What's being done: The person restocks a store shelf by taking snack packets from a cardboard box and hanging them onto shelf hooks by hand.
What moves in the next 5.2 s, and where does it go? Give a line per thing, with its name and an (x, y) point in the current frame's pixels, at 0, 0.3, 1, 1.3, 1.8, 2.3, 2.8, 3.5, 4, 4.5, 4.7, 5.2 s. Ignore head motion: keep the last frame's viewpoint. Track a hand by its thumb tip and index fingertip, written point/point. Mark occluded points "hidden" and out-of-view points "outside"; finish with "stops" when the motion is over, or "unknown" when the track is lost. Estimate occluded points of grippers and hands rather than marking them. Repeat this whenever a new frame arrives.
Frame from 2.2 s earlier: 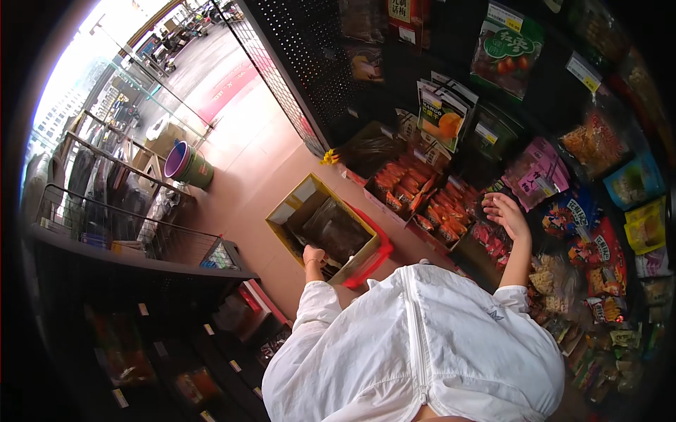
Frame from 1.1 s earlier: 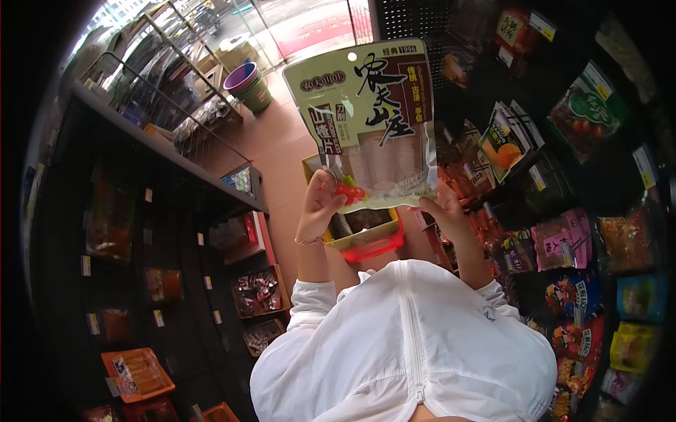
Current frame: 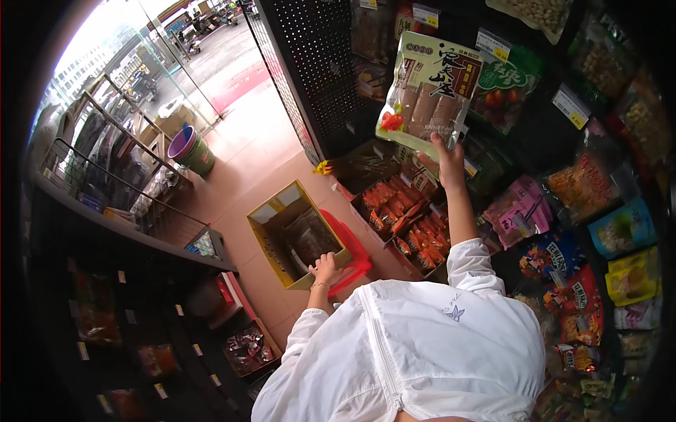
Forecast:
green hawthorn slice packet: (429, 93) (428, 74) (435, 64) (449, 65) (459, 58) stops
green hawthorn slice packet: hidden hidden hidden hidden hidden hidden hidden (303, 247) (267, 236) (259, 201) (278, 193) (364, 169)
left hand: (342, 272)/(333, 257) (340, 272)/(334, 255) (341, 272)/(334, 255) (340, 272)/(334, 255) (339, 271)/(332, 255) (329, 256)/(327, 258) (313, 266)/(312, 268) (297, 261)/(298, 261) (256, 248)/(260, 244) (247, 257)/(249, 241) (257, 250)/(260, 237) (332, 224)/(323, 202)
right hand: (436, 135)/(434, 132) (436, 113)/(434, 109) (441, 87)/(436, 87) (443, 79)/(447, 76) (409, 140)/(401, 137) (410, 201)/(403, 201) (436, 231)/(430, 228) (420, 221)/(414, 222) (388, 215)/(384, 216) (312, 242)/(305, 226) (318, 243)/(316, 224) (377, 237)/(383, 221)

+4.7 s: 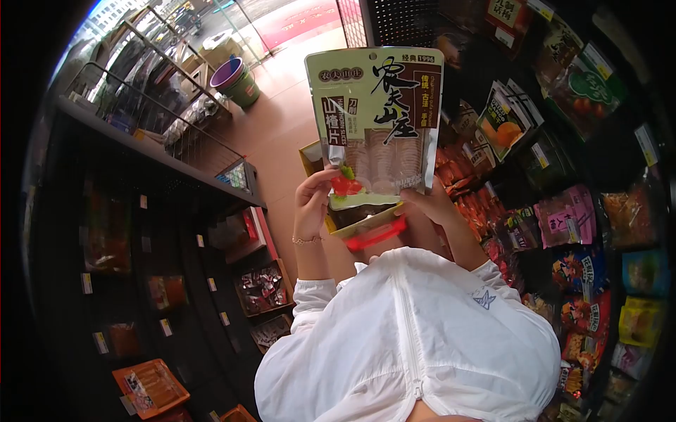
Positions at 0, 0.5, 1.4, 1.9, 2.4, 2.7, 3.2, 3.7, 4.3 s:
yellow cardboard box: (349, 214) (349, 214) (349, 214) (349, 214) (349, 214) (349, 214) (349, 214) (347, 181) (341, 176)
green hawthorn slice packet: (376, 127) (474, 127) (528, 87) (532, 56) (536, 50) (550, 53) stops
left hand: (328, 186)/(335, 172) (425, 174)/(423, 149) (433, 165)/(444, 155) (440, 166)/(450, 160) (446, 167)/(455, 161) (436, 167)/(445, 161) (412, 191)/(415, 188) (325, 215)/(316, 213) (328, 217)/(322, 216)
right hand: (403, 192)/(401, 171) (468, 201)/(473, 185) (532, 124)/(530, 118) (537, 90)/(534, 85) (543, 71)/(539, 66) (534, 70)/(542, 78) (483, 140)/(474, 138) (424, 175)/(423, 172) (397, 202)/(402, 189)

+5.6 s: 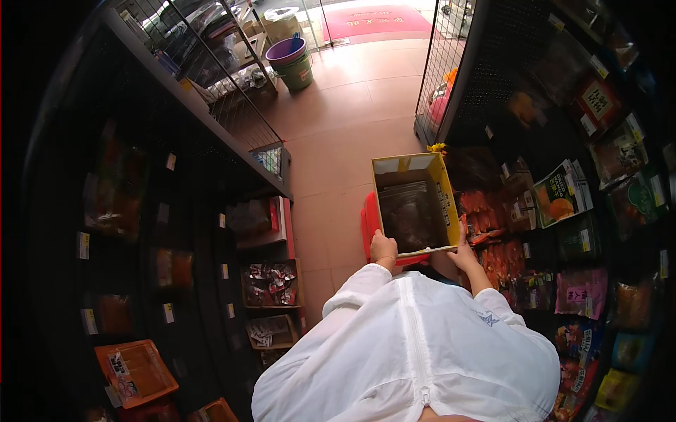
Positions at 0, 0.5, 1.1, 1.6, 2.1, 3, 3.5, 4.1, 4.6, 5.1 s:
yellow cardboard box: (415, 205) (410, 180) (407, 159) (408, 158) (407, 157) (404, 156) (405, 153) (403, 153) (407, 154) (409, 143)
clear dried plum packet: hidden hidden hidden hidden hidden hidden (401, 168) (404, 179) (391, 166) (431, 131)
left hand: (389, 238)/(382, 235) (385, 208)/(378, 206) (384, 188)/(377, 185) (384, 186)/(378, 187) (383, 187)/(376, 189) (382, 169)/(366, 154) (380, 169)/(367, 151) (379, 170)/(367, 152) (380, 170)/(369, 153) (406, 130)/(405, 136)
right hand: (447, 253)/(464, 222) (444, 221)/(458, 191) (443, 201)/(456, 171) (445, 201)/(453, 172) (446, 190)/(451, 172) (423, 172)/(418, 171) (407, 172)/(407, 179) (406, 197)/(409, 201) (397, 175)/(399, 175) (458, 151)/(462, 152)

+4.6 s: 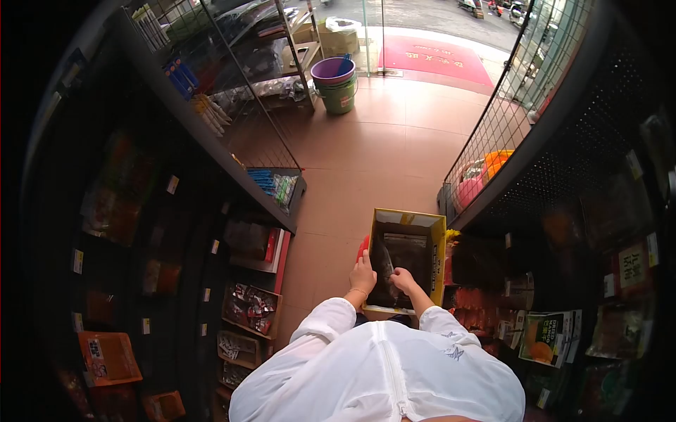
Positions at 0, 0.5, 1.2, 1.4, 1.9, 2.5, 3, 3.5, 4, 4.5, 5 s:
clear dried plum packet: (387, 266) (433, 263) (533, 290) (540, 288) (545, 280) (608, 214) (605, 210) (611, 206) (606, 204) stops
left hand: (372, 270)/(366, 250) (408, 252)/(407, 251) (476, 328)/(489, 316) (486, 328)/(497, 316) (497, 301)/(502, 292) (417, 320)/(417, 314) (417, 319)/(418, 313) (416, 318)/(416, 312) (421, 322)/(417, 312) (370, 270)/(364, 262) (371, 276)/(365, 273)
right hand: (390, 277)/(392, 277) (451, 301)/(454, 303) (511, 370)/(525, 349) (505, 385)/(528, 344) (522, 340)/(536, 328) (596, 264)/(606, 256) (598, 253)/(603, 247) (599, 235)/(604, 235) (533, 248)/(530, 241) (443, 279)/(437, 277) (413, 275)/(414, 268)

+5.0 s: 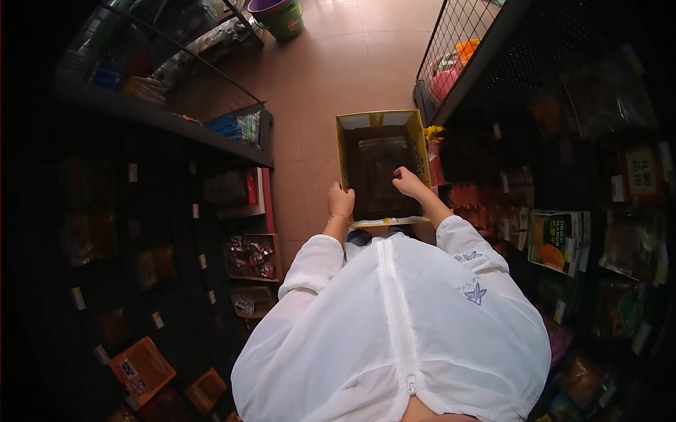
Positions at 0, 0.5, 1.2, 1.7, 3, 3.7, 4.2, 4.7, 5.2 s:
clear dried plum packet: (383, 172) (383, 172) (382, 170) (365, 170) (527, 152) (611, 105) (611, 96) (616, 97) (618, 109)
left hand: (349, 189)/(343, 188) (347, 190)/(343, 189) (347, 189)/(342, 188) (347, 189)/(342, 188) (350, 190)/(343, 188) (349, 190)/(341, 187) (350, 191)/(341, 188) (349, 190)/(341, 189) (371, 181)/(366, 167)
right hand: (395, 179)/(396, 172) (392, 190)/(401, 188) (390, 193)/(397, 190) (362, 182)/(368, 180) (539, 178)/(542, 181) (621, 123)/(628, 122) (618, 107)/(624, 110) (622, 99)/(625, 103) (565, 110)/(566, 103)

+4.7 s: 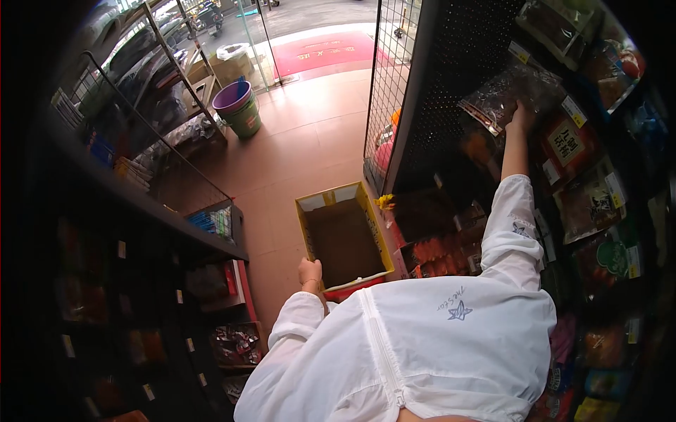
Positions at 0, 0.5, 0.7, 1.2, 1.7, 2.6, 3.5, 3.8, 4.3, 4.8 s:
left hand: (316, 260)/(309, 261) (331, 246)/(325, 235) (418, 231)/(408, 211) (418, 261)/(418, 240) (426, 267)/(425, 259) (424, 300)/(434, 280) (436, 324)/(449, 296) (423, 297)/(439, 288) (445, 286)/(438, 275) (447, 291)/(438, 291)
right hand: (518, 95)/(525, 96) (475, 134)/(475, 127) (405, 143)/(401, 139) (386, 156)/(384, 153) (389, 175)/(385, 171) (495, 131)/(492, 118) (442, 159)/(436, 157) (414, 216)/(413, 218) unknown

